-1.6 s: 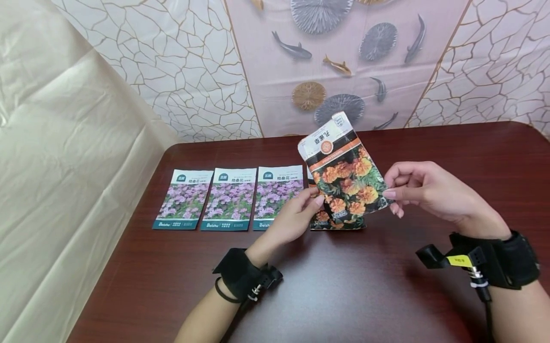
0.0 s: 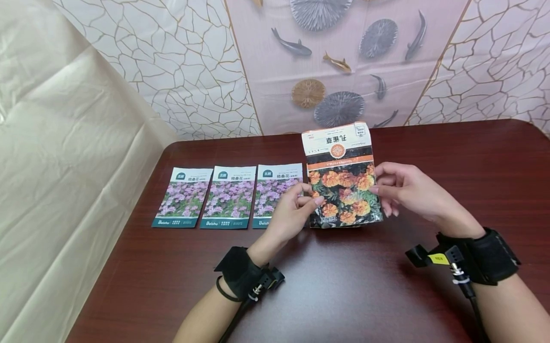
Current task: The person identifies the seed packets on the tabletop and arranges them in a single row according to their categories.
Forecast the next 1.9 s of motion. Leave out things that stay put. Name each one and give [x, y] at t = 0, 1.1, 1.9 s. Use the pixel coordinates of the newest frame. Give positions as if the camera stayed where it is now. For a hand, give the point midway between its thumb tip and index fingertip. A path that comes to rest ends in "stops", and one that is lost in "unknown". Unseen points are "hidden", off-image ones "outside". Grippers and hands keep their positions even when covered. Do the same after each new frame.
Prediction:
orange marigold seed packet: [343, 175] [391, 180] [393, 191]
left hand: [325, 197] [351, 225] [366, 262]
right hand: [374, 187] [418, 186] [418, 199]

